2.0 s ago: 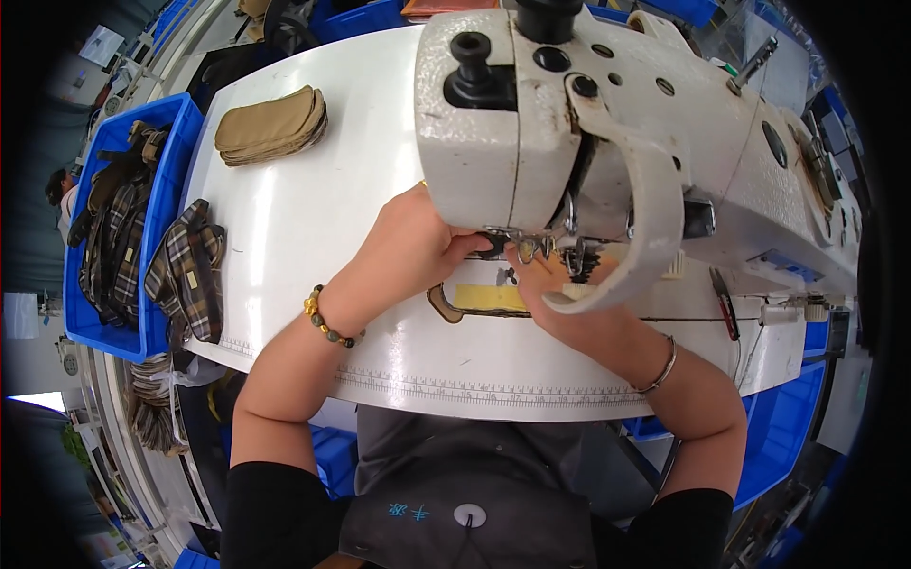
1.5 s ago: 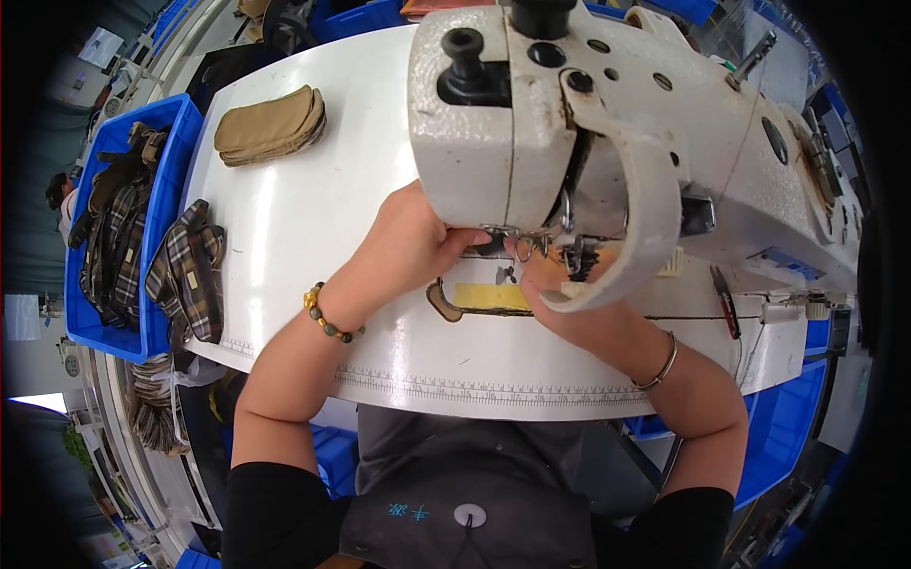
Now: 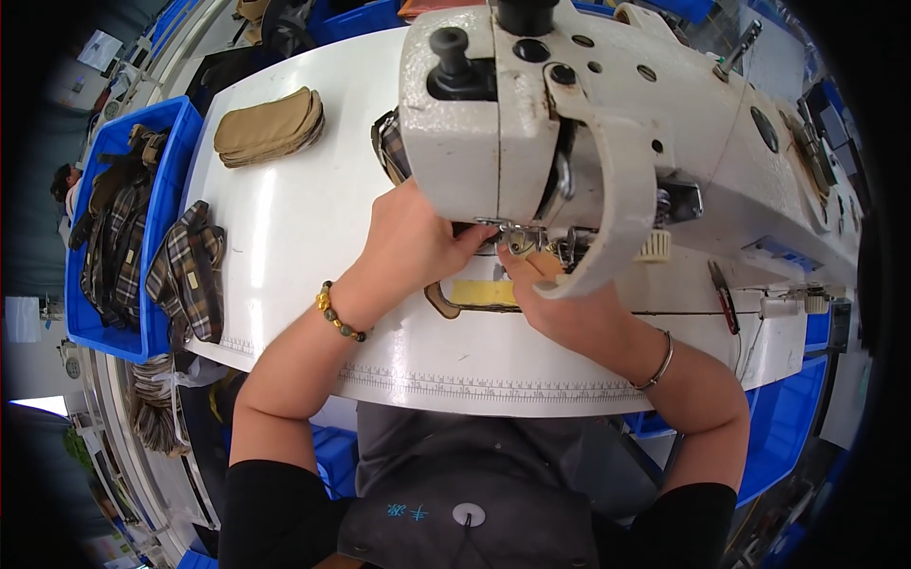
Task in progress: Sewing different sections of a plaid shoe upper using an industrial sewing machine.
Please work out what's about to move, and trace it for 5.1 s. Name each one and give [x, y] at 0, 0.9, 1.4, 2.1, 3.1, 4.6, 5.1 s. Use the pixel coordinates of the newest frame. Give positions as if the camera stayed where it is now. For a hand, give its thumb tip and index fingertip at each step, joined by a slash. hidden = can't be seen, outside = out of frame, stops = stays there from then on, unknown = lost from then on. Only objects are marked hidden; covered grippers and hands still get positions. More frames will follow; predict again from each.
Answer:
plaid fabric piece with tan lining: [406, 164] [390, 229] [386, 227] [401, 246] [411, 257] [399, 241] [393, 236]
left hand: [480, 233]/[484, 205] [484, 235]/[484, 203] [485, 230]/[485, 197] [438, 236]/[477, 219] [460, 268]/[483, 250] [455, 276]/[484, 258] [445, 290]/[486, 254]
right hand: [528, 279]/[513, 267] [511, 302]/[494, 276] [513, 304]/[505, 287] [500, 289]/[479, 268] [519, 300]/[507, 287] [511, 304]/[497, 281] [508, 308]/[491, 286]

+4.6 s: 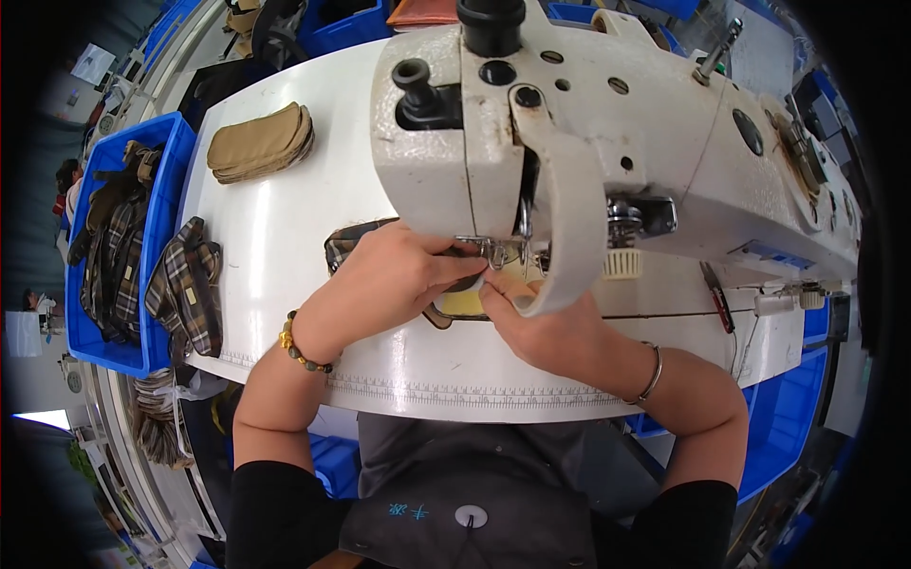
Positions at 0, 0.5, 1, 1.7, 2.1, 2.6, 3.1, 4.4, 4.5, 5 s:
plaid fabric piece with tan lining: [391, 253] [386, 248] [387, 247] [392, 254] [458, 281] [425, 311] [424, 314] [425, 330] [428, 330] [434, 328]
left hand: [448, 286]/[475, 268] [438, 300]/[478, 264] [442, 286]/[482, 262] [454, 292]/[480, 271] [464, 286]/[476, 257] [448, 280]/[471, 258] [445, 277]/[465, 258] [461, 277]/[459, 266] [463, 277]/[461, 266] [472, 274]/[470, 266]

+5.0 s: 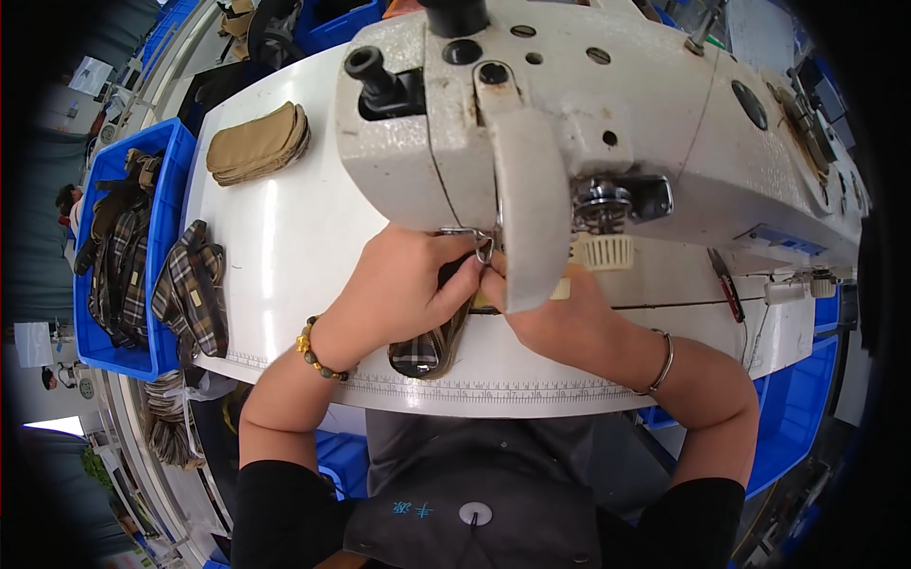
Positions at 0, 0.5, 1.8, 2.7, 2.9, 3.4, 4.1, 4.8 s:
plaid fabric piece with tan lining: [434, 324] [435, 326] [458, 346] [451, 337] [453, 337] [450, 328] [450, 310] [456, 286]
left hand: [470, 268]/[468, 260] [467, 264]/[463, 256] [476, 293]/[492, 265] [471, 286]/[491, 263] [471, 285]/[489, 260] [460, 298]/[474, 277] [459, 315]/[475, 297] [465, 282]/[475, 250]
right hand: [502, 289]/[498, 281] [504, 288]/[492, 275] [507, 365]/[515, 357] [500, 355]/[490, 329] [500, 356]/[497, 329] [504, 349]/[513, 336] [503, 361]/[499, 340] [507, 332]/[508, 318]

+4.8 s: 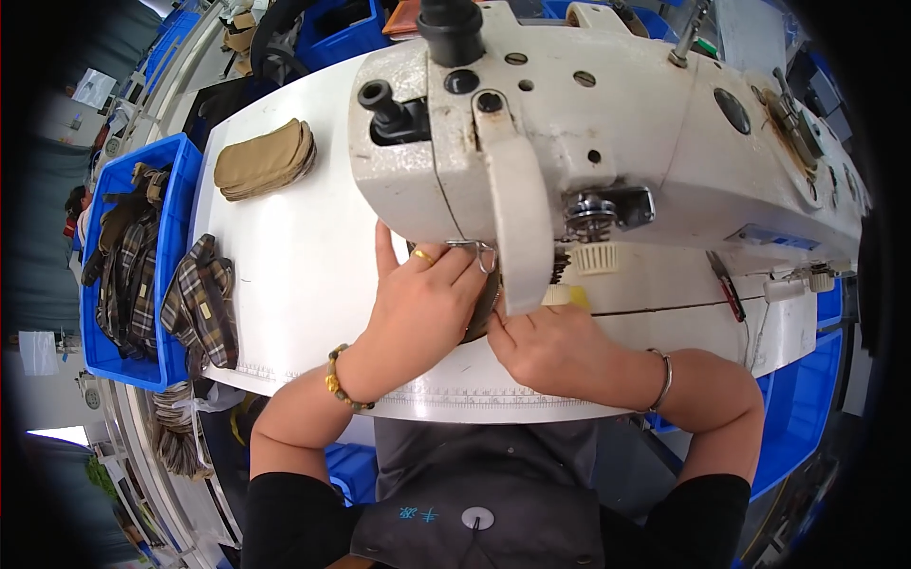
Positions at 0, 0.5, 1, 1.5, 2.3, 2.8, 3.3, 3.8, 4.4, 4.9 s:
plaid fabric piece with tan lining: [463, 296] [451, 275] [449, 272] [446, 272] [450, 268] [454, 261] [459, 260] [459, 258] [459, 253] [466, 279]
left hand: [471, 291]/[480, 261] [467, 327]/[475, 311] [448, 331]/[465, 311] [456, 337]/[476, 312] [466, 320]/[480, 309] [470, 305]/[489, 291] [471, 299]/[477, 292] [476, 310]/[487, 299] [473, 274]/[478, 270] [453, 283]/[476, 265]
right hand: [513, 339]/[513, 326] [502, 297]/[502, 289] [507, 331]/[503, 323] [508, 318]/[502, 312] [513, 339]/[513, 328] [517, 335]/[522, 332] [516, 328]/[514, 318] [515, 339]/[506, 319] [517, 310]/[500, 278] [514, 310]/[491, 275]

